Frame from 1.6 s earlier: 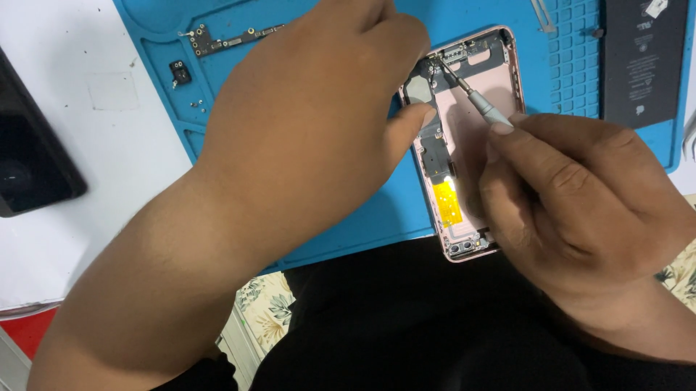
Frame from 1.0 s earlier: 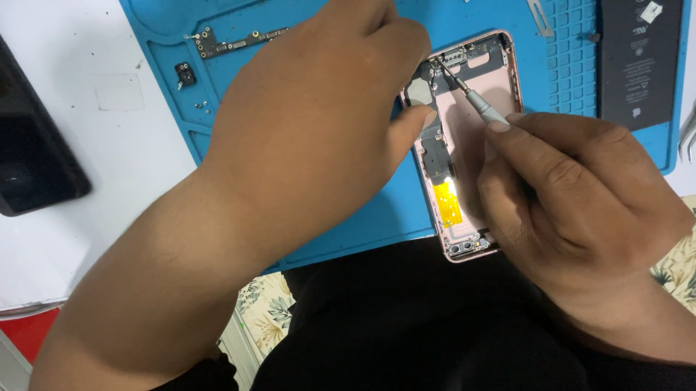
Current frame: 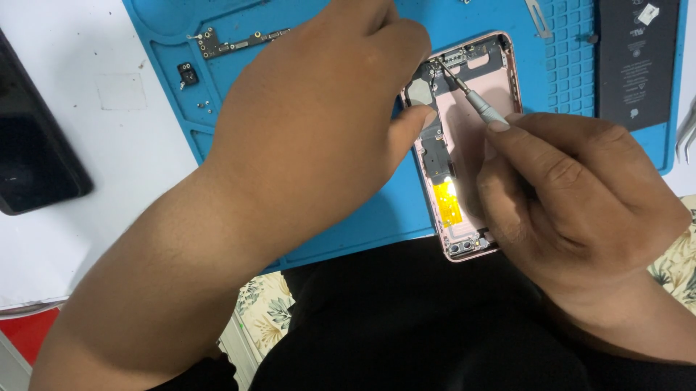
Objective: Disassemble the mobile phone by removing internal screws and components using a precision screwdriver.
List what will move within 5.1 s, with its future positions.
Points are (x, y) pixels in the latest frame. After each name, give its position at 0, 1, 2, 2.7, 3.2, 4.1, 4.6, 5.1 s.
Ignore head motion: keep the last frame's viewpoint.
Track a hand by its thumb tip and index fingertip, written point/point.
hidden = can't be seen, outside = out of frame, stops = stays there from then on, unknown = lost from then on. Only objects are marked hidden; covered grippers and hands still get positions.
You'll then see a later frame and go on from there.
silver screwdriver with green cap: (492, 114) (495, 120) (486, 126) (484, 127) (480, 125) (475, 125) stops
left hand: (423, 116)/(400, 77) (428, 119)/(408, 77) (426, 121)/(412, 70) (426, 121)/(413, 73) (426, 118)/(411, 74) (425, 120)/(409, 80) (426, 121)/(409, 82) (425, 123)/(404, 89)
right hand: (505, 123)/(497, 132) (496, 129)/(495, 134) (490, 142)/(487, 138) (484, 140)/(488, 136) (482, 145)/(486, 128) (471, 138)/(488, 126) (468, 133)/(487, 124) (469, 133)/(480, 125)

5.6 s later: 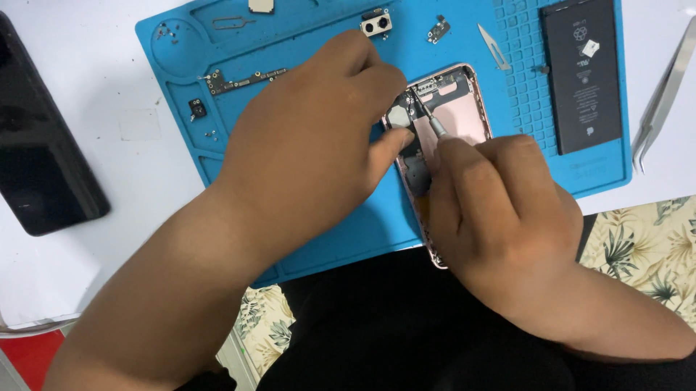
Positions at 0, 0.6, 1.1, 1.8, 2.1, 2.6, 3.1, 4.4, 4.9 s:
right hand: (455, 147)/(444, 147) (437, 152)/(458, 137) (443, 151)/(449, 131) (462, 157)/(445, 137) (460, 158)/(443, 139) (452, 155)/(444, 139) (452, 153)/(442, 139) (448, 157)/(442, 148) (449, 155)/(449, 151)

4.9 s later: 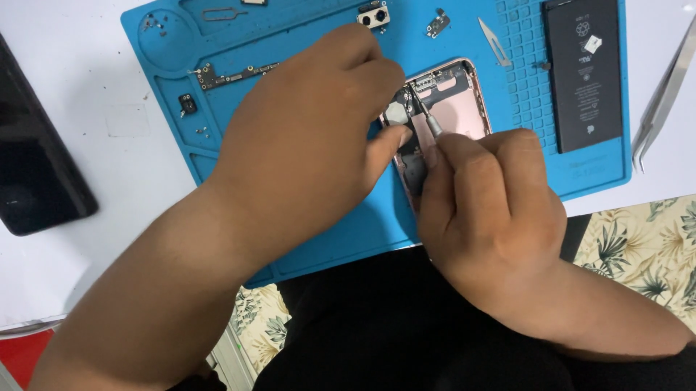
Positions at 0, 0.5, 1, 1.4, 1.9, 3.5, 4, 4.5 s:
silver screwdriver with green cap: (437, 131) (435, 132) (468, 131) (540, 100) (598, 42) outside stops
left hand: (404, 135)/(380, 108) (401, 135)/(383, 108) (405, 133)/(383, 99) (404, 131)/(389, 87) (403, 142)/(384, 101) (379, 160)/(368, 140) (375, 144)/(363, 142) (324, 66)/(318, 92)
right hand: (449, 147)/(449, 143) (446, 145)/(445, 145) (483, 137)/(473, 124) (543, 128)/(549, 109) (635, 57)/(609, 19) unknown

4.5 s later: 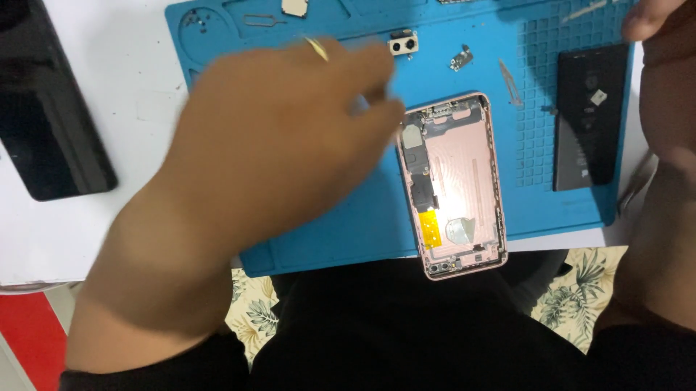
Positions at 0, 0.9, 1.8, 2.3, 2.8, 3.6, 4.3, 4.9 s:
silver screwdriver with red cap: (604, 5) (622, 8) (644, 73) (637, 86) (641, 72) outside (565, 126) (533, 134)
left hand: (355, 93)/(347, 120) (317, 112)/(337, 124) (445, 126)/(440, 174) (449, 132)/(450, 175) (440, 133)/(444, 168) (398, 161)/(393, 149) (401, 130)/(396, 144) (400, 127)/(394, 138)
right hand: outside/(646, 47) (672, 63)/(602, 48) (579, 92)/(560, 64) (576, 99)/(567, 88) (573, 90)/(558, 70) outside (525, 144)/(642, 86) (491, 153)/(630, 89)

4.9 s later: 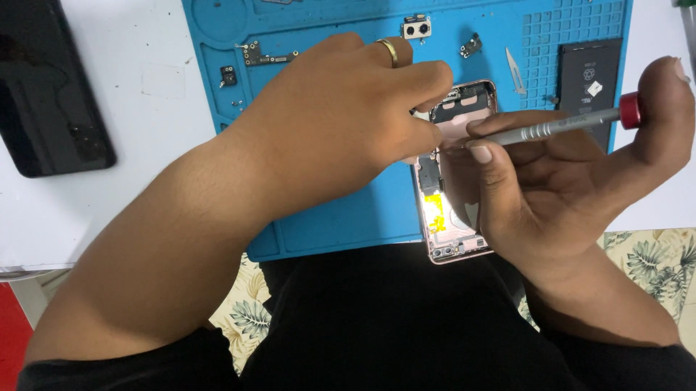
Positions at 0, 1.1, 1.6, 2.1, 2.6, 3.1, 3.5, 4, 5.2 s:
silver screwdriver with red cap: (544, 130) (538, 139) (536, 143) (521, 155) (499, 174) (489, 169) (489, 163) (495, 169) (473, 164)
left hand: (411, 122)/(406, 133) (420, 129)/(420, 136) (422, 131)/(413, 137) (415, 123)/(407, 139) (417, 128)/(412, 136) (423, 140)/(425, 133) (417, 132)/(406, 138) (419, 139)/(419, 133) (429, 136)/(410, 140)
right hand: (501, 148)/(638, 88) (487, 148)/(641, 99) (484, 149)/(636, 111) (478, 150)/(588, 133) (476, 174)/(540, 174) (474, 178)/(515, 169) (478, 166)/(521, 150) (496, 175)/(554, 162) (476, 167)/(491, 161)

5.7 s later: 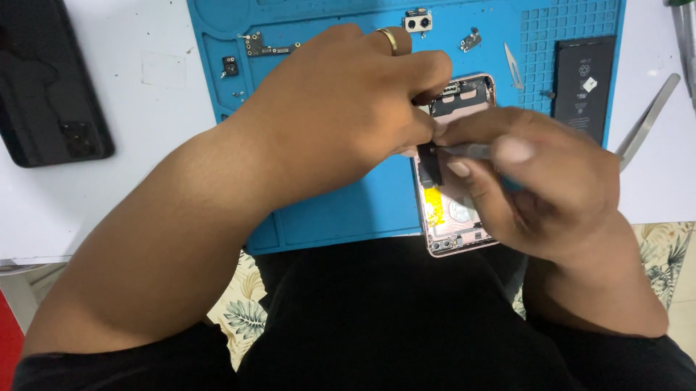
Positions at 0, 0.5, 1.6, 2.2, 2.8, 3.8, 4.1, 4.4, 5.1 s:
silver screwdriver with red cap: (478, 151) (529, 139) (517, 157) (496, 162) (483, 167) (481, 171) (478, 163) (485, 167) (617, 136)
left hand: (429, 140)/(425, 125) (417, 117)/(409, 132) (421, 126)/(422, 129) (430, 125)/(432, 127) (426, 122)/(424, 131) (415, 130)/(402, 105) (418, 133)/(405, 104) (420, 133)/(398, 121) (385, 119)/(393, 129)
right hand: (458, 165)/(500, 139) (506, 161)/(627, 110) (556, 147)/(503, 160) (495, 168)/(531, 160) (482, 180)/(500, 179) (475, 179)/(483, 186) (458, 170)/(487, 176) (453, 172)/(506, 171) (592, 129)/(640, 106)

